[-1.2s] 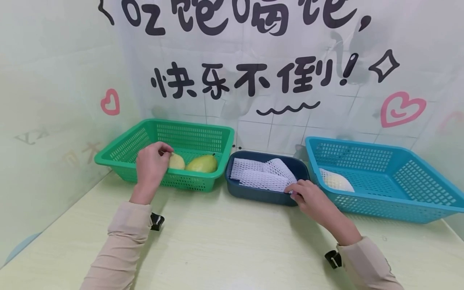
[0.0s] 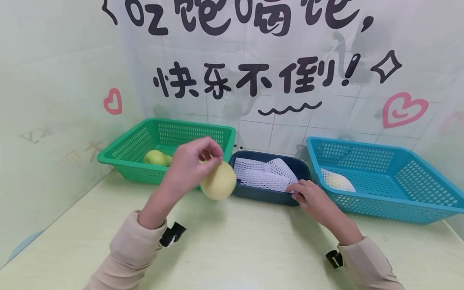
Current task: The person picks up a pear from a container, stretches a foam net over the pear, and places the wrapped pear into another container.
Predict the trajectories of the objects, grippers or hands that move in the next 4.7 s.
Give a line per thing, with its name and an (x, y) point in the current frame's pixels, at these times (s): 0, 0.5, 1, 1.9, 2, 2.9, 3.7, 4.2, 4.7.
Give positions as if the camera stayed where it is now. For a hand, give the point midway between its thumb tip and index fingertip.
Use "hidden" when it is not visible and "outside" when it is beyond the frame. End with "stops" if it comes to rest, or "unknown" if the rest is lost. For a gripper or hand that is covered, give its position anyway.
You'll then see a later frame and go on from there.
round yellow pear: (218, 180) (252, 216) (255, 223) stops
left hand: (215, 158) (252, 198) (255, 205) (230, 177) (224, 174) (211, 175) stops
right hand: (284, 195) (284, 195) (284, 196) (283, 196) (284, 196) (283, 196) (276, 191) stops

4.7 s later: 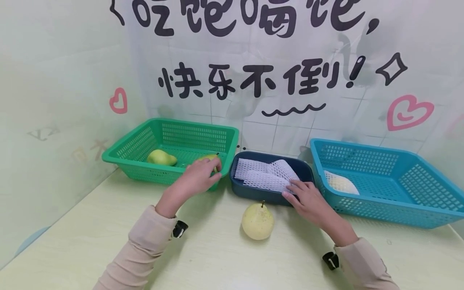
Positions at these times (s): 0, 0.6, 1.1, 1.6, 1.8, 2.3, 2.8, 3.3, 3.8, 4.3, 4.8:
white foam net sleeve: (268, 182) (268, 182) (267, 182) (274, 176) (280, 177) (297, 175) (287, 192) (276, 198) (266, 204) (259, 211) (258, 215)
right hand: (279, 190) (276, 192) (278, 192) (286, 183) (292, 178) (313, 157) (297, 166) (275, 179) (262, 186) (252, 196) (252, 204)

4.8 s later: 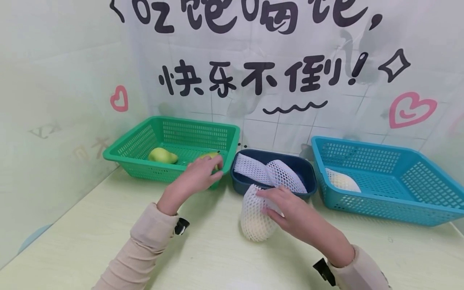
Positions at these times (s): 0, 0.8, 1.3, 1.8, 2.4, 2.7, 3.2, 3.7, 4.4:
round yellow pear: (257, 222) (257, 222) (257, 220) (253, 221) (267, 188) (265, 185) (264, 181) (265, 177) (262, 173)
white foam net sleeve: (259, 213) (260, 213) (258, 213) (254, 216) (270, 182) (268, 180) (266, 177) (267, 175) (263, 171)
left hand: (216, 173) (216, 173) (215, 173) (216, 173) (249, 168) (256, 177) (254, 174) (255, 175) (252, 169)
right hand: (253, 202) (265, 197) (251, 217) (247, 219) (260, 189) (259, 185) (262, 179) stops

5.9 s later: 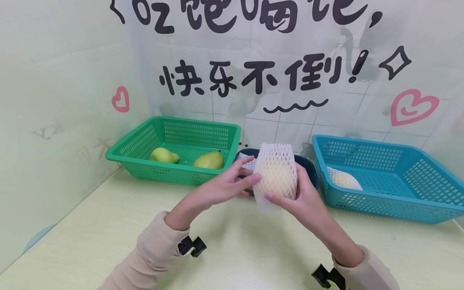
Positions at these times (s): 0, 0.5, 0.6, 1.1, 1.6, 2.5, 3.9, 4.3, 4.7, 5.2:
round yellow pear: (276, 179) (295, 167) (303, 163) (350, 150) (377, 157) (371, 181) (399, 189) stops
white foam net sleeve: (276, 176) (295, 165) (303, 160) (352, 146) (377, 153) (371, 178) (398, 187) stops
left hand: (251, 166) (218, 168) (217, 171) (216, 172) (216, 173) (216, 174) (216, 174) (216, 174) (216, 174) (201, 153)
right hand: (270, 174) (289, 163) (297, 160) (345, 144) (370, 157) (366, 178) (305, 167) (287, 190) stops

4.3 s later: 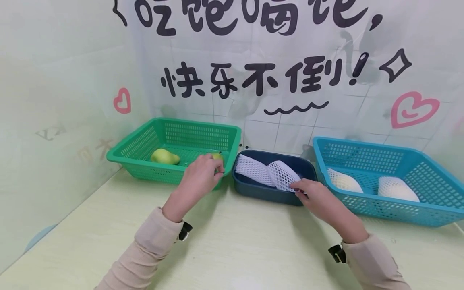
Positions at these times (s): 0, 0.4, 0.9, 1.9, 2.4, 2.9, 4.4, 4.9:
large green pear: (215, 160) (215, 160) (215, 160) (209, 166) (209, 166) (209, 166) (205, 146) (204, 142)
left hand: (216, 175) (216, 175) (201, 154) (199, 163) (199, 163) (200, 165) (197, 148) (197, 144)

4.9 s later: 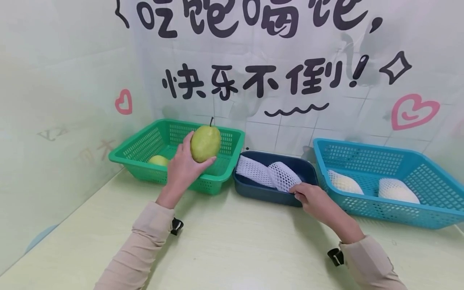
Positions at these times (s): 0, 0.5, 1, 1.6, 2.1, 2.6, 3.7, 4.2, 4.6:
large green pear: (205, 143) (216, 141) (242, 152) (266, 187) (276, 217) (280, 217) (284, 228) (276, 228) (269, 223)
left hand: (198, 145) (209, 143) (233, 154) (258, 187) (260, 210) (267, 211) (272, 227) (267, 223) (264, 222)

